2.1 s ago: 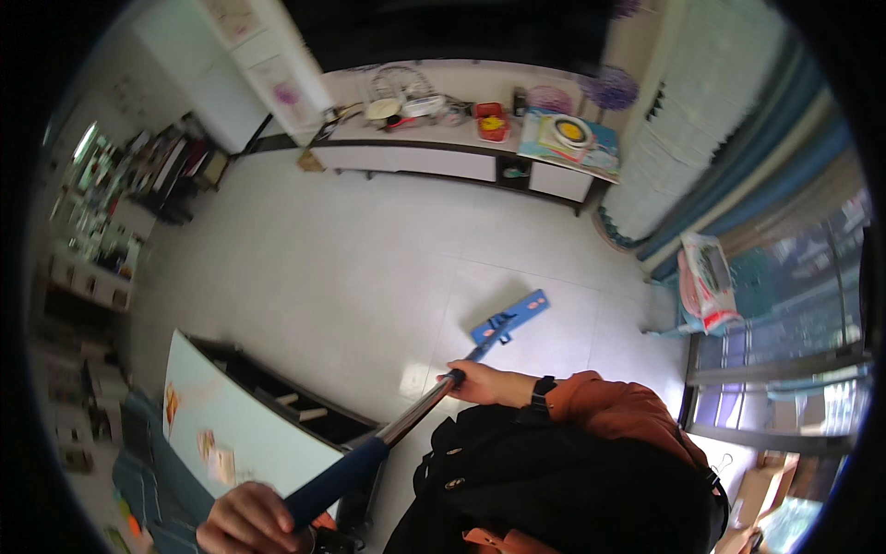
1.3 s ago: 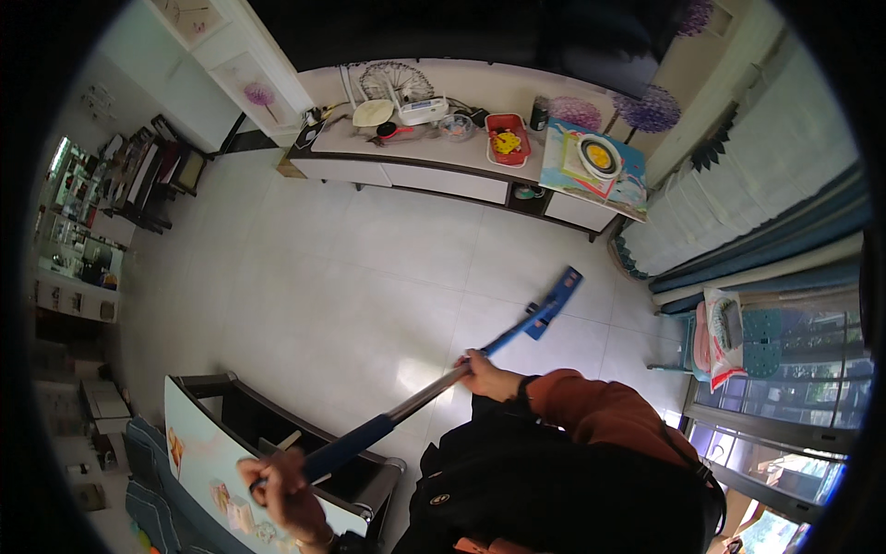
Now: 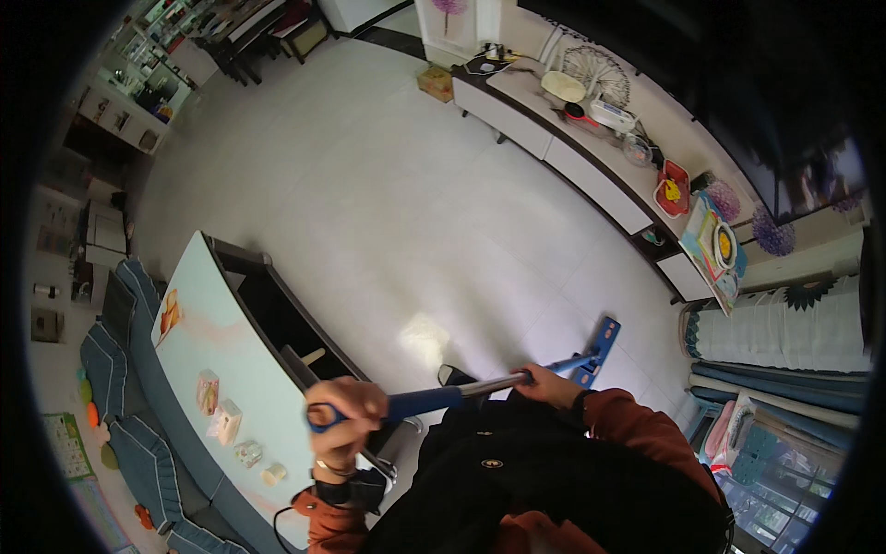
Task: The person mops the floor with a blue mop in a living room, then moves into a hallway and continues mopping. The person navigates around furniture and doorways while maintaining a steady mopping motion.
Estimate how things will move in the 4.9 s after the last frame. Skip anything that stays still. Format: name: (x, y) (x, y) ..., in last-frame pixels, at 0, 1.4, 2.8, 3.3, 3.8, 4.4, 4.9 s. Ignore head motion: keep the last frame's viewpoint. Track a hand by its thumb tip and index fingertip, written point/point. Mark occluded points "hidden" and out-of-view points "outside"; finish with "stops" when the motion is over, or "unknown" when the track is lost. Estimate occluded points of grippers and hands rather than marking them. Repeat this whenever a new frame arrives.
blue flat mop: (504, 382) (442, 182) (327, 114) (390, 140) (419, 180) (426, 144) (423, 91)
left hand: (369, 429)/(355, 418) (215, 124)/(221, 134) (155, 112)/(155, 137) (241, 139)/(226, 160) (321, 238)/(307, 210) (406, 171)/(410, 163) (370, 32)/(367, 44)
right hand: (517, 388)/(517, 377) (472, 250)/(469, 247) (342, 159)/(344, 166) (407, 178)/(408, 184) (427, 197)/(430, 203) (423, 169)/(425, 174) (425, 139)/(428, 146)

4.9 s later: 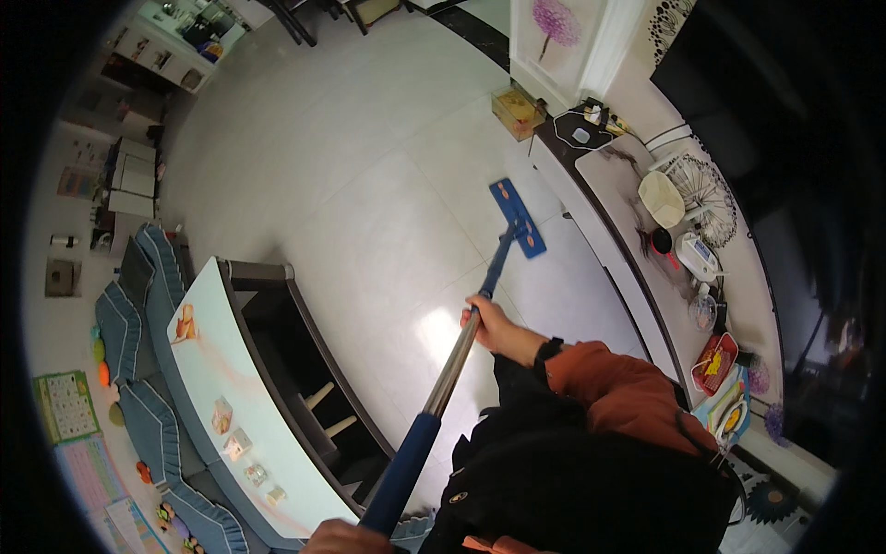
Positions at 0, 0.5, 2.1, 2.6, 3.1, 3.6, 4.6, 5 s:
blue flat mop: (469, 328) (506, 435) (535, 244) (558, 285) (550, 351) (553, 456) (457, 143) (475, 216)
left hand: outside outside (628, 436)/(629, 434) (611, 474)/(612, 474) outside outside (500, 221)/(506, 197) (514, 378)/(502, 379)
right hand: (468, 299)/(471, 305) (487, 369)/(487, 374) (500, 232)/(502, 238) (529, 260)/(530, 264) (516, 307)/(520, 312) (513, 386)/(512, 390) (454, 143)/(457, 148) (471, 206)/(476, 208)

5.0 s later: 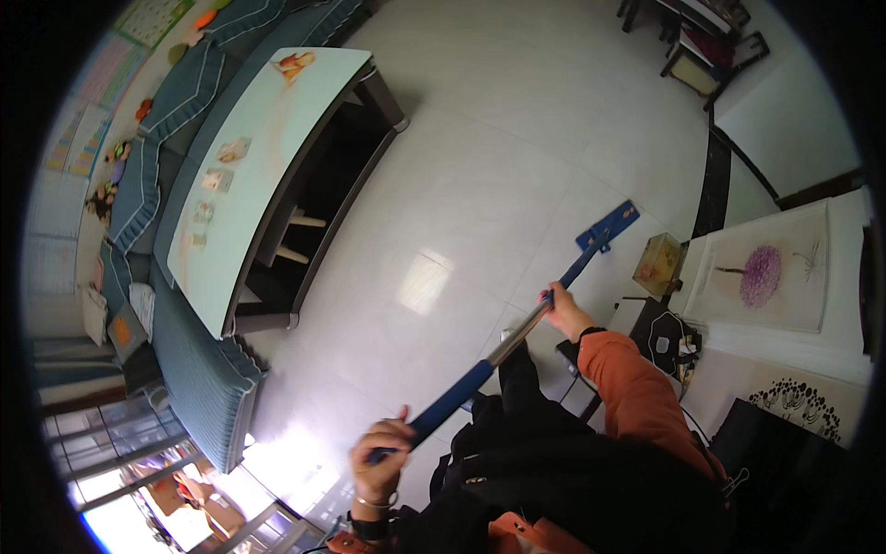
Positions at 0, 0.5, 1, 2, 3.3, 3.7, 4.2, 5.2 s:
blue flat mop: (539, 313) (385, 450) (444, 232) (274, 437) (355, 177) (410, 248) (328, 407) (372, 68)
left hand: (406, 454)/(399, 449) outside (243, 383)/(259, 381) (176, 550)/(174, 543) (131, 270)/(130, 284) (307, 378)/(313, 375) outside (213, 40)/(224, 59)
right hand: (550, 283)/(550, 288) (417, 387)/(417, 391) (475, 231)/(476, 235) (330, 402)/(333, 409) (395, 201)/(397, 205) (440, 229)/(445, 229) (371, 369)/(372, 370) (388, 108)/(389, 111)

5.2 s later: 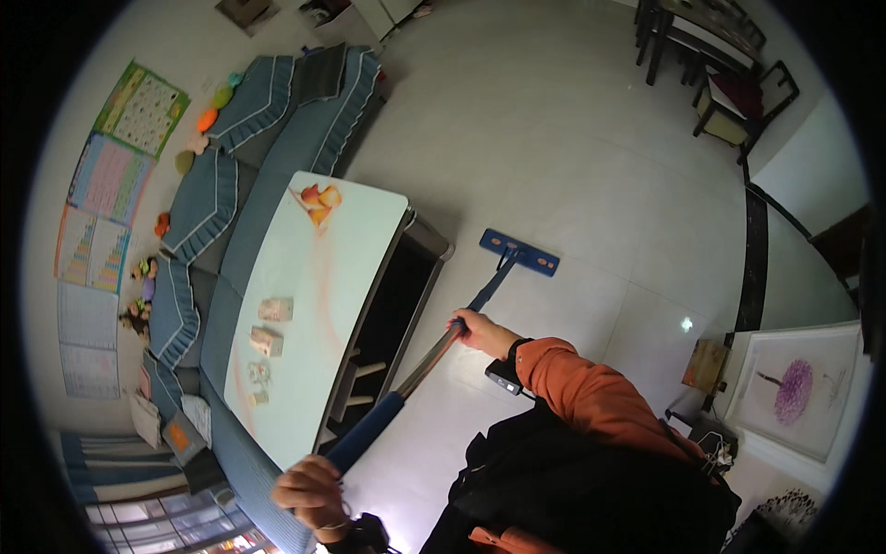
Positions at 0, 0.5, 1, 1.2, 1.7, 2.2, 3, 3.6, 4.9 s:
blue flat mop: (448, 338) (454, 306) (388, 352) (434, 342) (473, 194) (484, 52) (527, 61) (625, 119) (579, 3)
left hand: (301, 506)/(321, 499) (324, 421)/(337, 425) (178, 271)/(188, 216) (279, 251)/(301, 231) (379, 62)/(371, 69) outside outside (599, 14)/(598, 12) outside
right hand: (454, 313)/(455, 314) (473, 279)/(473, 286) (446, 365)/(445, 365) (487, 357)/(475, 357) (501, 251)/(497, 248) (498, 90)/(495, 91) (550, 125)/(544, 121) (629, 199)/(624, 194) (594, 54)/(589, 53)

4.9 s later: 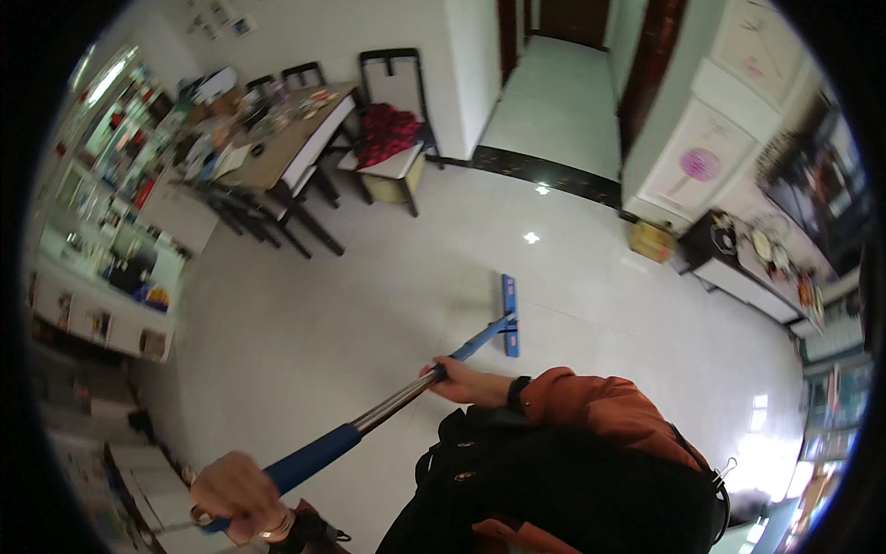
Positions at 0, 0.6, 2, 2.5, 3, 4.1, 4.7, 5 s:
blue flat mop: (422, 382) (568, 355) (562, 108) (566, 82) (591, 64) (601, 41) (599, 26) (596, 16)
left hand: (250, 531)/(237, 516) (519, 302)/(508, 299) (532, 71)/(532, 68) (526, 1)/outside (579, 3)/(581, 8) (602, 12)/(603, 14) (600, 1)/(601, 1) outside
right hand: (434, 356)/(432, 364) (598, 368)/(590, 367) (570, 141)/(567, 145) (560, 134)/(555, 138) (581, 103)/(581, 107) (597, 67)/(597, 69) (596, 49)/(596, 51) (593, 35)/(595, 36)

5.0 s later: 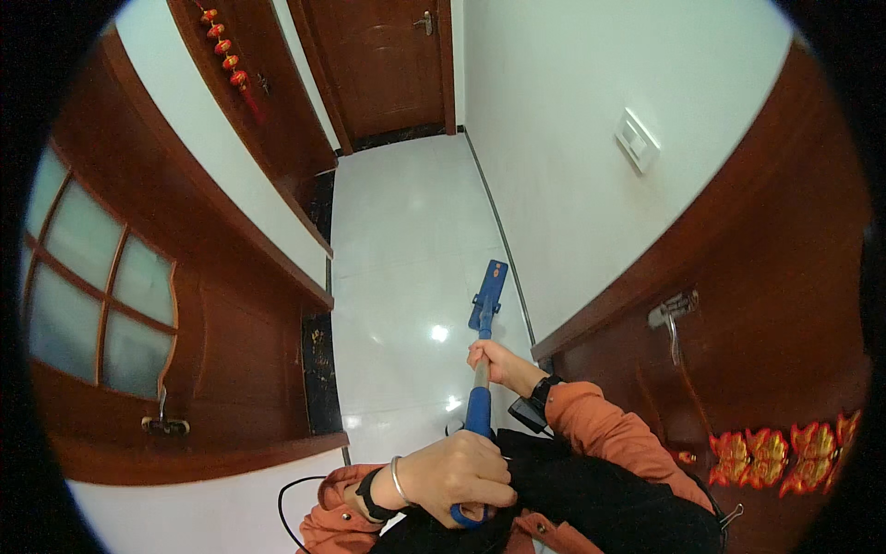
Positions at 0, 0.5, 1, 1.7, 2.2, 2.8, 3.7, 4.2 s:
blue flat mop: (482, 371) (455, 219) (438, 124) (401, 82) (394, 60) (354, 56) (365, 56) (361, 61)
left hand: (486, 509)/(492, 497) (450, 251)/(454, 231) (436, 103)/(436, 97) (398, 59)/(399, 54) (411, 27)/(412, 25) (354, 19)/(347, 19) (377, 1)/(378, 3) (365, 11)/(368, 11)
right hand: (470, 346)/(476, 347) (450, 235)/(454, 235) (437, 154)/(439, 153) (404, 109)/(407, 109) (382, 90)/(386, 94) (355, 89)/(358, 91) (374, 100)/(378, 99) (365, 108)/(369, 108)

